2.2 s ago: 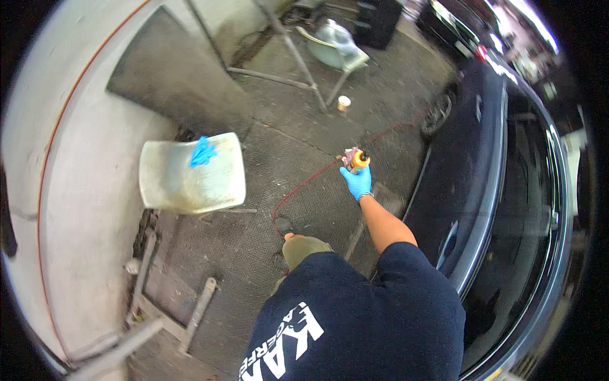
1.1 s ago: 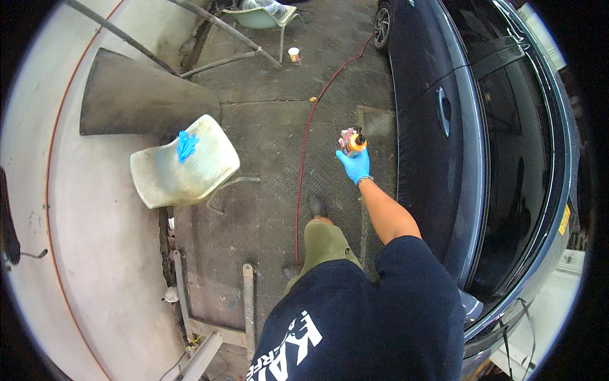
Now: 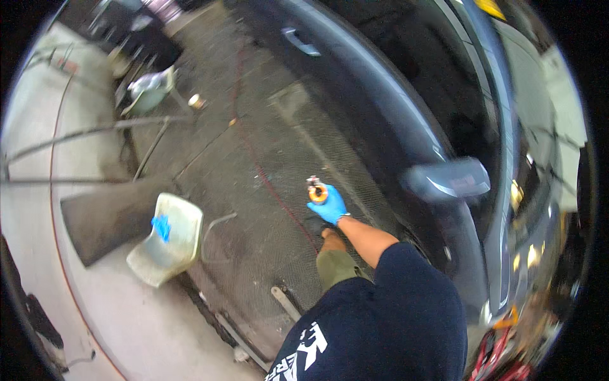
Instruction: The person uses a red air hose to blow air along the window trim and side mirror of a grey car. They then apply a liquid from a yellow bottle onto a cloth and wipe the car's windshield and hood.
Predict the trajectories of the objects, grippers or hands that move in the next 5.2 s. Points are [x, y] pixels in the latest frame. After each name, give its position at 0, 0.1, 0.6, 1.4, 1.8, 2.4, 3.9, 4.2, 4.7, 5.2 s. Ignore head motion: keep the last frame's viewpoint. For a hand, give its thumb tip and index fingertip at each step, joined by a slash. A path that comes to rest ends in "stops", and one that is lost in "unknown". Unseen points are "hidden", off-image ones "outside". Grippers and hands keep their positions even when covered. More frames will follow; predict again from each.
yellow bottle with black cap: [318, 193] [327, 206] [424, 293] [461, 317] [466, 305] [493, 292] [496, 302] [491, 301] [492, 304] [488, 315]
pink patterned cloth: [312, 182] [324, 192] [427, 282] [467, 310] [472, 293] [502, 266] [508, 277] [503, 278] [504, 285] [500, 296]
red hose: [271, 189] [273, 191] [338, 287] [370, 288] [310, 289] [312, 193] [428, 24] [428, 23] [429, 25] [409, 64]
left hand: [255, 380]/[252, 380] [250, 363]/[248, 363] [303, 318]/[306, 316] [358, 276]/[356, 270] [253, 179]/[256, 189] unknown
right hand: [309, 204]/[315, 189] [318, 218]/[324, 201] [410, 299]/[425, 284] [455, 316]/[463, 313] [458, 300]/[468, 298] [484, 279]/[499, 274] [491, 282]/[503, 285] [487, 281]/[500, 285] [490, 287]/[500, 292] [488, 297]/[496, 301]

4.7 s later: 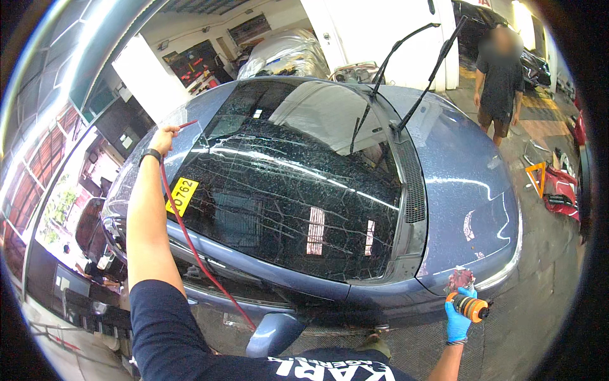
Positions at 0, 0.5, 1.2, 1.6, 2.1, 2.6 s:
yellow bottle with black cap: [468, 307] [481, 307] [478, 304] [472, 293] [458, 301] [455, 316]
pink patterned cloth: [461, 281] [475, 281] [470, 276] [459, 267] [440, 277] [443, 289]
red hose: [193, 250] [215, 282] [215, 283] [189, 274] [157, 322] [154, 320]
left hand: [170, 135]/[177, 128] [186, 128]/[193, 122] [187, 129]/[194, 127] [154, 150]/[162, 142] [111, 199]/[120, 188] [122, 205]/[133, 194]
right hand: [447, 305]/[465, 289] [461, 303]/[476, 289] [457, 299]/[472, 286] [448, 291]/[463, 276] [431, 302]/[447, 285] [428, 317]/[444, 301]

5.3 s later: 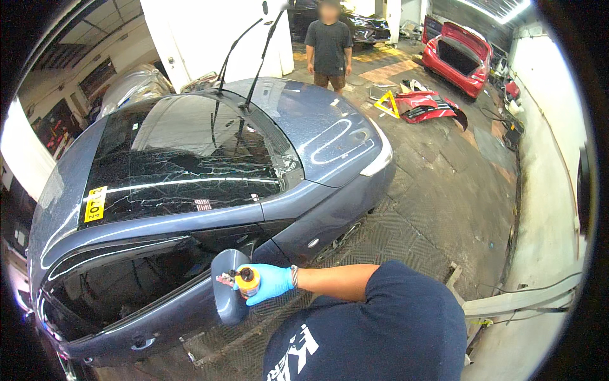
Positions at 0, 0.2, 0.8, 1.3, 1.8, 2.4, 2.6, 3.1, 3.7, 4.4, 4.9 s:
yellow bottle with black cap: [246, 280] [259, 272] [277, 261] [375, 165] [388, 143] [175, 293] [163, 342] [168, 355] [163, 341] [168, 308] [162, 300]
pink patterned cloth: [226, 280] [236, 277] [251, 265] [351, 163] [368, 143] [284, 229] [235, 275] [166, 336] [193, 286] [187, 290] [182, 286]
red hose: hidden hidden hidden hidden hidden [227, 380] outside [231, 380] outside outside outside
left hand: outside outside outside [176, 371]/[182, 376] [167, 365]/[163, 360] [167, 359]/[150, 350] [171, 351]/[151, 344] [183, 354]/[168, 351] [180, 345]/[162, 340] [176, 325]/[161, 315] [165, 319]/[155, 309]
right hand: [249, 303]/[235, 286] [256, 297]/[234, 277] [268, 286]/[261, 270] [350, 178]/[354, 170] [368, 150]/[367, 141] [198, 323]/[184, 300] [185, 358]/[169, 337] [195, 361]/[179, 343] [192, 273]/[181, 275] [186, 260]/[169, 274] [182, 256]/[164, 267]

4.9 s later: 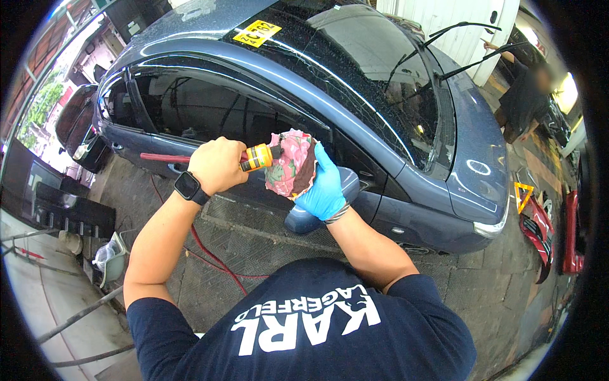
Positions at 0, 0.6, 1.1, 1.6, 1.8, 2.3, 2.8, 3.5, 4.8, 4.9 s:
yellow bottle with black cap: [256, 157] [260, 152] [244, 169] [226, 213] [225, 216] [204, 237] [199, 255] [198, 280] [195, 264] [192, 256]
pink patterned cloth: [292, 164] [298, 149] [329, 38] [237, 30] [284, 45] [290, 2] [270, 10] outside [293, 28] [319, 11]
red hose: [209, 253] [213, 248] [261, 238] [271, 245] [256, 241] [250, 242] [251, 265] [253, 278] [250, 219] [245, 204]
left hand: [242, 174]/[240, 159] [254, 172]/[245, 156] [258, 178]/[246, 173] [243, 213]/[230, 214] [239, 215]/[227, 216] [209, 237]/[201, 239] [206, 250]/[193, 253] [203, 277]/[194, 280] [203, 260]/[188, 263] [203, 254]/[183, 256]
right hand: [319, 141]/[292, 134] [326, 131]/[301, 121] [321, 50]/[318, 40] [236, 44]/[227, 36] [282, 61]/[267, 48] [286, 4]/[283, 2] [268, 15]/[268, 14] [289, 2]/[288, 1] [295, 30]/[299, 29] [313, 15]/[315, 16]

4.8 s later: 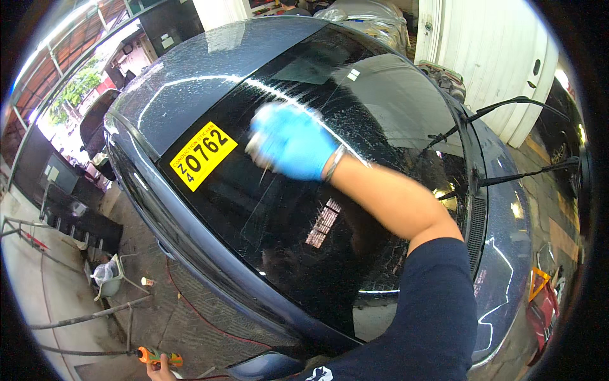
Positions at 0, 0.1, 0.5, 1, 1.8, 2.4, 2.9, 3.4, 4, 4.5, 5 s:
yellow bottle with black cap: [158, 357] [154, 356] [156, 351] [162, 345] [177, 349] [184, 348] [180, 339] [178, 340] [177, 334] [171, 329] [182, 339]
pink patterned cloth: [265, 136] [327, 85] [300, 112] [387, 122] [363, 286] [419, 313] [335, 235] [368, 214] [455, 273] [342, 155] [455, 218]
red hose: [214, 329] [209, 319] [213, 322] [201, 370] [206, 376] [214, 374] [212, 372] [212, 374] [217, 369] [211, 366] [206, 330]
left hand: [164, 357]/[153, 353] [162, 359]/[148, 352] [160, 355]/[150, 350] [166, 344]/[159, 340] [183, 350]/[178, 347] [188, 350]/[183, 346] [185, 340]/[180, 334] [184, 339]/[178, 334] [182, 334]/[175, 327] [176, 328]/[169, 324] [187, 339]/[178, 331]
right hand: [266, 144]/[278, 137] [317, 93]/[322, 92] [293, 125]/[299, 118] [375, 124]/[375, 121] [357, 284]/[367, 285] [406, 308]/[416, 303] [323, 244]/[336, 240] [338, 213]/[348, 214] [446, 251]/[449, 252] [323, 165]/[330, 165] [446, 201]/[445, 205]

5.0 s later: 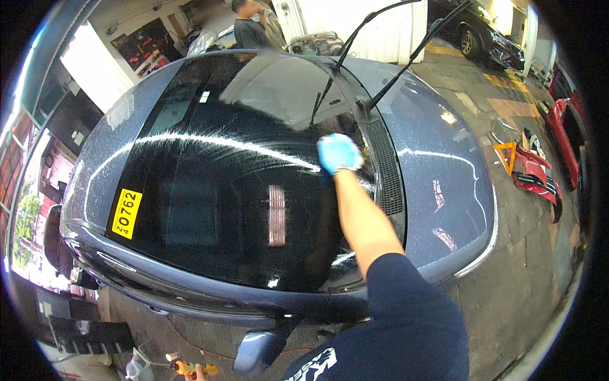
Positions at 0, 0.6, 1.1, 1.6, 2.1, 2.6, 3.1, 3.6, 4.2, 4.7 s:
yellow bottle with black cap: [195, 369] [194, 367] [190, 365] [192, 375] outside outside [204, 380] outside [211, 370] outside
pink patterned cloth: [346, 150] [314, 119] [262, 107] [324, 97] [257, 80] [221, 97] [339, 113] [157, 139] [342, 149] [132, 177]
red hose: [209, 352] [213, 338] [208, 332] [215, 334] [221, 336] [227, 338] [220, 344] outside [245, 380] outside
left hand: [198, 366]/[190, 364] [199, 366]/[187, 364] [196, 365]/[181, 363] [197, 375]/[179, 374] outside outside [210, 380]/[202, 380] outside [217, 369]/[210, 370] outside
right hand: [326, 143]/[331, 147] [293, 119]/[300, 119] [242, 112]/[249, 112] [294, 93]/[302, 92] [229, 88]/[237, 85] [204, 102]/[211, 97] [316, 107]/[325, 107] [142, 149]/[151, 143] [325, 140]/[334, 141] [121, 187]/[131, 178]

